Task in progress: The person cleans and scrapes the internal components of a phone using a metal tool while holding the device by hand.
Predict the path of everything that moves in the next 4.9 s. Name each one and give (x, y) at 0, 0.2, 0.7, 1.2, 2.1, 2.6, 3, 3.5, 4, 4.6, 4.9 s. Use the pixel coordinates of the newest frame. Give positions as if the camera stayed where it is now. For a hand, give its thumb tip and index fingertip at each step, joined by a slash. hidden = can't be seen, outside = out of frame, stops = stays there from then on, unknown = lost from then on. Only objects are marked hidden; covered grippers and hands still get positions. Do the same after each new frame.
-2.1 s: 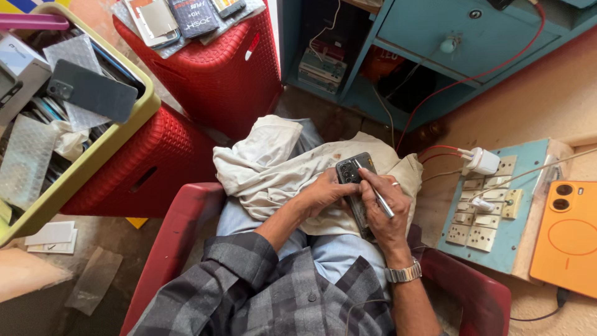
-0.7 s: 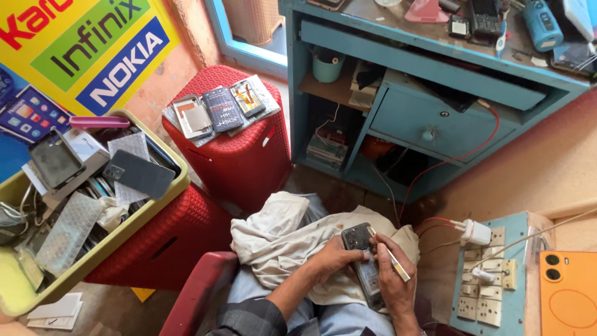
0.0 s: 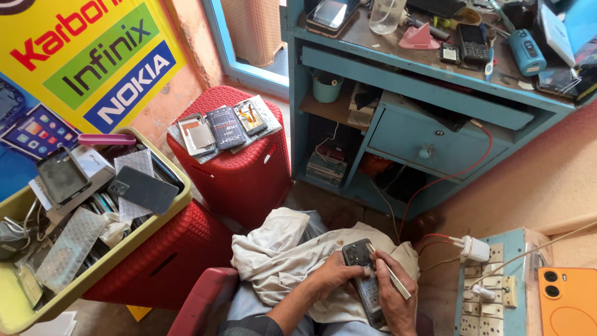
left hand: (367, 270)/(370, 266) (368, 271)/(369, 267) (367, 270)/(369, 265) (366, 270)/(369, 263) (367, 271)/(370, 265) (367, 270)/(370, 265) (367, 271)/(368, 267) (365, 271)/(369, 266) (353, 248)/(340, 236) (220, 175)/(195, 132) (217, 153)/(195, 114)

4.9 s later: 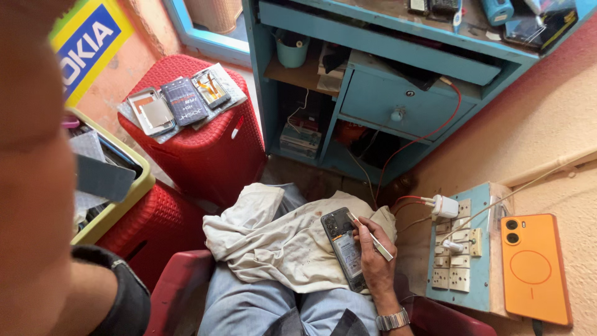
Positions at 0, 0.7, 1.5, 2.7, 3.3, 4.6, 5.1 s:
dark phone with exposed internals: (346, 247) (350, 247) (350, 232) (349, 242) (345, 240) (346, 244) (349, 238)
metal tweezers: (371, 238) (375, 236) (374, 223) (375, 232) (372, 236) (373, 237) (367, 225)
left hand: (140, 114)/(105, 66) (137, 102)/(107, 57) (159, 142)/(136, 99) (335, 234)/(315, 213) (339, 230)/(341, 224) (342, 230)/(336, 216) (343, 227)/(336, 216)
right hand: (363, 227)/(359, 218) (366, 225)/(363, 215) (367, 214)/(363, 208) (367, 222)/(363, 213) (363, 226)/(358, 215) (362, 227)/(360, 217) (356, 218)/(359, 206)

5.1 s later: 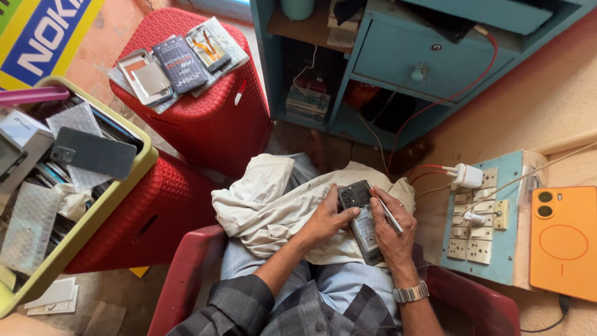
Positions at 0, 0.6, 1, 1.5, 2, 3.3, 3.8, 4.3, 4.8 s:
metal tweezers: (384, 208) (376, 208) (378, 205) (372, 205) (376, 206) (369, 205) (370, 207) (371, 206) (377, 202)
left hand: (357, 208)/(349, 197) (354, 206)/(348, 193) (354, 205)/(348, 191) (354, 206)/(348, 191) (356, 208)/(349, 191) (355, 206)/(350, 183) stops
right hand: (373, 200)/(376, 187) (366, 201)/(366, 188) (368, 197)/(368, 185) (361, 198)/(363, 185) (366, 198)/(366, 185) (357, 199)/(358, 187) (358, 199)/(359, 187) (360, 199)/(361, 186) (367, 194)/(368, 184)

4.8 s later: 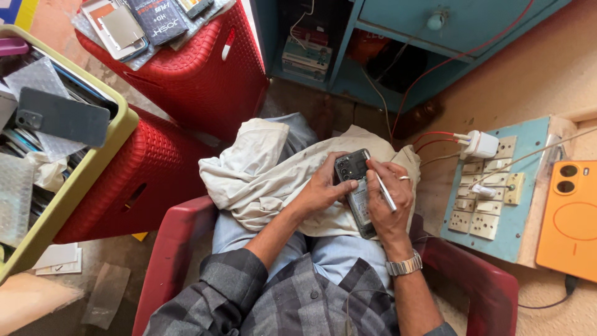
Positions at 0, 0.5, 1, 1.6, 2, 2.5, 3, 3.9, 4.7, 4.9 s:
metal tweezers: (381, 182) (377, 184) (368, 186) (376, 188) (366, 190) (362, 191) (359, 193) (353, 194) (362, 191) (360, 192)
left hand: (356, 184)/(351, 158) (356, 183)/(351, 159) (355, 182)/(347, 163) (355, 185)/(348, 171) stops
right hand: (369, 173)/(372, 161) (365, 174)/(365, 161) (354, 178)/(355, 165) (364, 176)/(365, 165) (354, 179)/(355, 168) (351, 180)/(350, 168) (348, 183)/(347, 170) (341, 185)/(339, 173) (351, 181)/(352, 169) (350, 182)/(349, 169)

